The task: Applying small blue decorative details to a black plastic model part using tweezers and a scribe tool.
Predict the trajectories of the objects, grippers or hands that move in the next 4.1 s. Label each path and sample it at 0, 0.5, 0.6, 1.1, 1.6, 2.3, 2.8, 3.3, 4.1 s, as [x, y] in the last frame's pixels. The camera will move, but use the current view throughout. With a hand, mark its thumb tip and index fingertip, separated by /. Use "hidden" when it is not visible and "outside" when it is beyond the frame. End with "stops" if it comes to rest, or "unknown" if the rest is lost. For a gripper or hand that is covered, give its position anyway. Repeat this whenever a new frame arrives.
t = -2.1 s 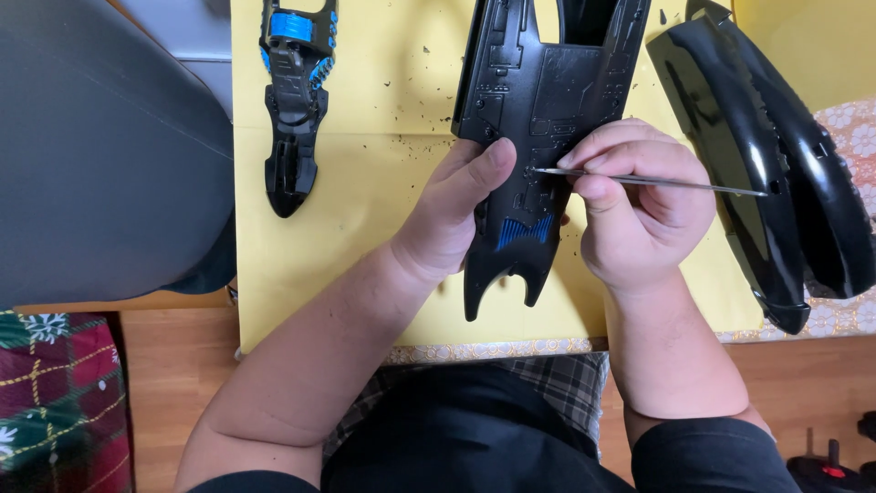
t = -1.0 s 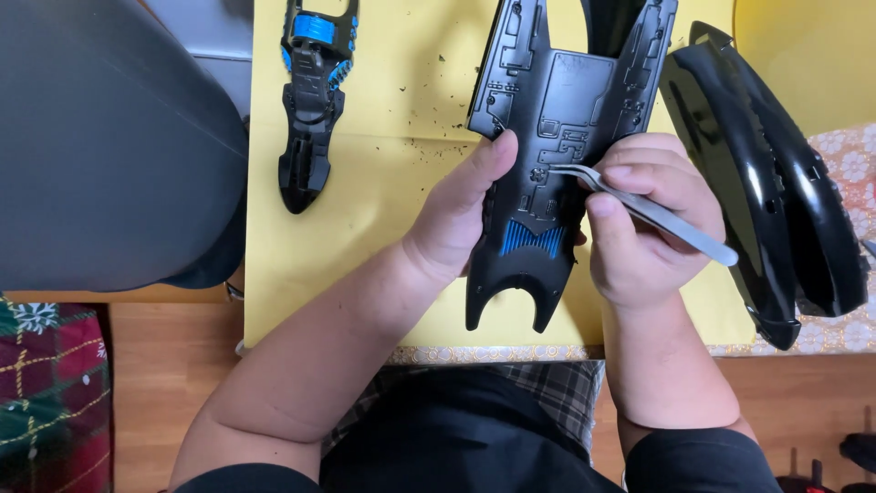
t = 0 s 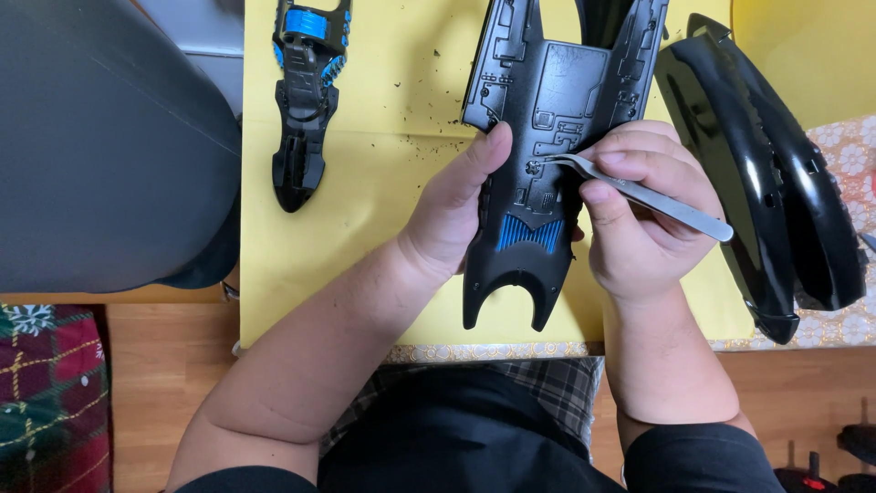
left hand: [508, 131]/[574, 140] [508, 132]/[577, 139] [508, 133]/[577, 138] [508, 132]/[571, 140] [509, 133]/[572, 139] [510, 132]/[572, 136] [514, 131]/[569, 124] [515, 132]/[567, 124] [518, 131]/[560, 120]

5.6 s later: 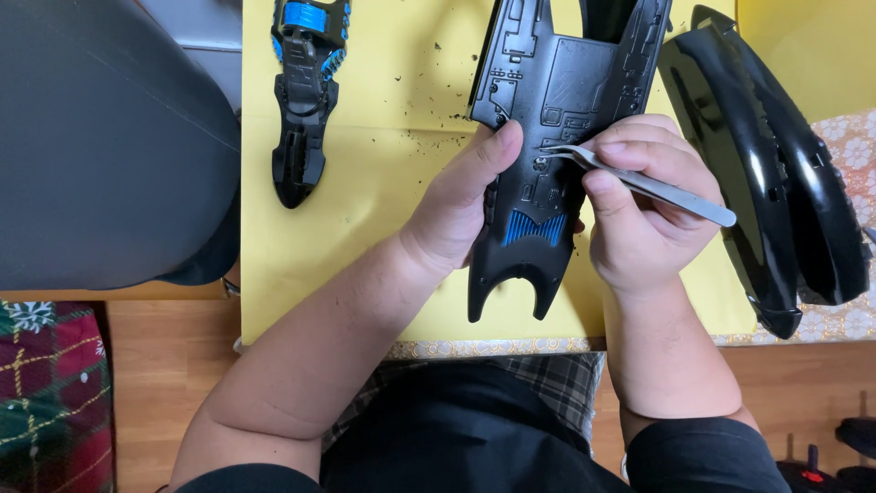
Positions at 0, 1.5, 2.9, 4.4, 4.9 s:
left hand: [522, 128]/[564, 114] [520, 125]/[554, 88] [523, 123]/[557, 90] [522, 128]/[555, 101] [522, 128]/[554, 97]

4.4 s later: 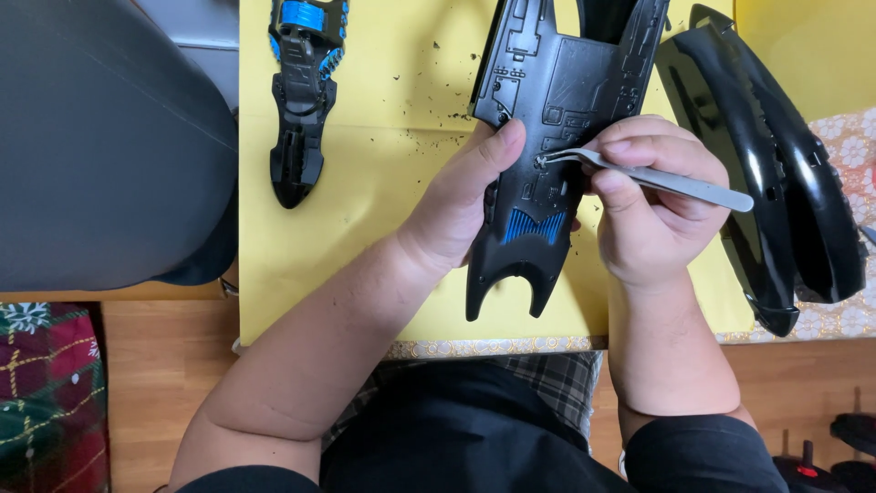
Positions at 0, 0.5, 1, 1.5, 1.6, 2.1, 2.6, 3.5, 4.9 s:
black model hull with blue striped emblem: [558, 129] [560, 129] [559, 131] [558, 131] [559, 131] [559, 132] [554, 117] [545, 114] [563, 121]
curved silver tweezers: [649, 177] [650, 184] [648, 186] [648, 187] [653, 184] [651, 185] [757, 172] [648, 152] [646, 147]
left hand: [522, 126]/[554, 99] [522, 126]/[553, 95] [522, 127]/[556, 100] [521, 127]/[554, 95] [522, 126]/[551, 92] [524, 128]/[554, 96] [537, 135]/[540, 91] [522, 128]/[531, 64] [535, 129]/[590, 107]
right hand: [601, 173]/[611, 155] [597, 179]/[610, 157] [596, 178]/[609, 161] [595, 181]/[608, 162] [603, 178]/[616, 161] [596, 178]/[611, 160] [728, 163]/[705, 156] [636, 136]/[621, 152] [659, 140]/[651, 132]

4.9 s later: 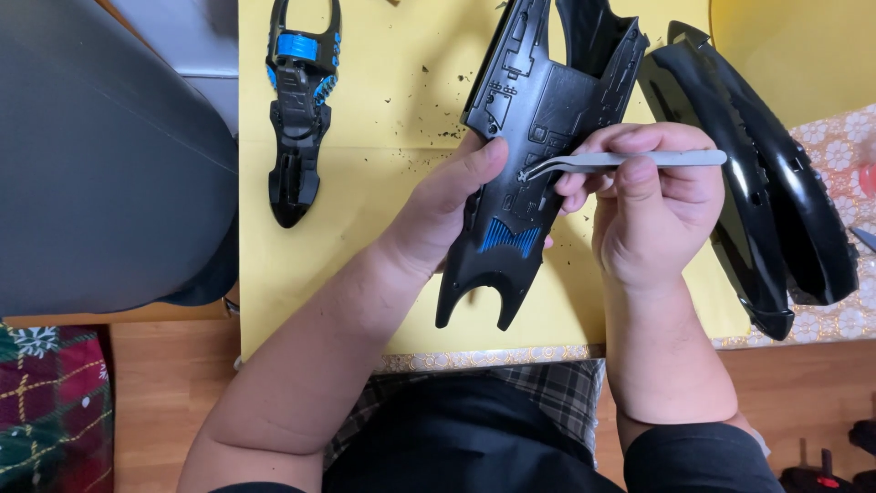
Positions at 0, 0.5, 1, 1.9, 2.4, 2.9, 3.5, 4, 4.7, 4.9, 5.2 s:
black model hull with blue striped emblem: [539, 140] [539, 144] [540, 143] [476, 102] [450, 86] [460, 86] [521, 122] [522, 130] [522, 135] [523, 136] [530, 138]
curved silver tweezers: [623, 160] [621, 157] [622, 157] [666, 133] [613, 162] hidden hidden hidden hidden hidden hidden
small thin scribe tool: hidden hidden hidden [527, 205] [526, 206] [558, 169] [597, 173] [540, 172] [538, 176] [540, 177] [546, 178]
left hand: [510, 148]/[566, 125] [512, 151]/[571, 149] [514, 150]/[575, 148] [458, 104]/[483, 70] [434, 81]/[448, 71] [440, 90]/[448, 65] [490, 133]/[523, 99] [517, 134]/[521, 104] [518, 135]/[522, 110] [518, 139]/[523, 117] [524, 142]/[529, 122]
right hand: [633, 153]/[626, 146] [633, 151]/[622, 146] [632, 151]/[623, 145] [646, 127]/[647, 154] [537, 209]/[535, 215] [551, 177]/[547, 161] [571, 175]/[564, 155] [533, 165]/[534, 165] [534, 167]/[535, 173] stops

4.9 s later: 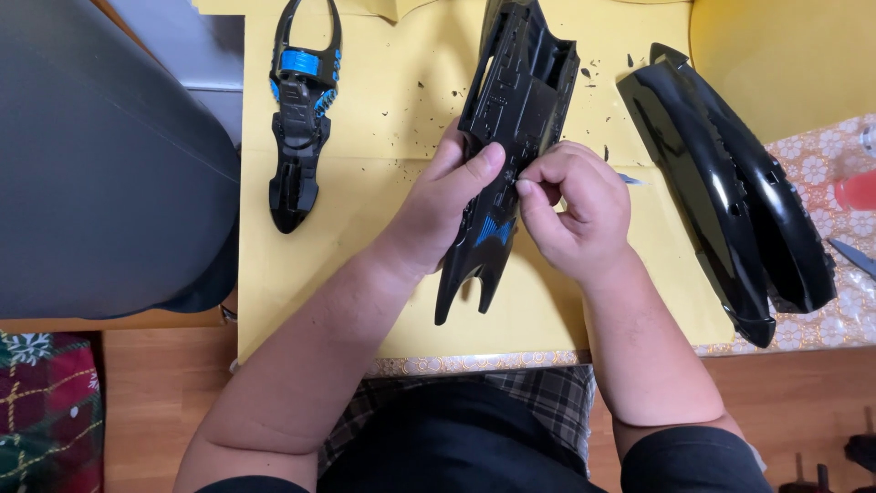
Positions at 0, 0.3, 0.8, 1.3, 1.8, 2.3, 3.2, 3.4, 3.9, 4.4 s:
black model hull with blue striped emblem: [511, 147] [517, 149] [516, 146] [510, 146] [518, 153] [519, 150] [516, 146] [518, 147] [531, 149] [533, 151]
small thin scribe tool: [521, 181] [526, 182] [534, 172] [557, 202] [538, 186] [561, 176] [584, 171] [582, 161] stops
left hand: [505, 150]/[511, 130] [511, 152]/[516, 134] [511, 152]/[519, 127] [501, 141]/[530, 93] [489, 149]/[522, 109] [487, 153]/[527, 118] [479, 155]/[528, 137] [483, 171]/[521, 130] [510, 174]/[532, 111] [503, 173]/[533, 118]
right hand: [524, 175]/[524, 183] [526, 177]/[525, 184] [530, 170]/[528, 178] [551, 211]/[543, 202] [520, 194]/[517, 187] [528, 182]/[526, 177] [577, 183]/[557, 184] [541, 183]/[552, 168] [535, 184]/[568, 174] [527, 186]/[566, 173]

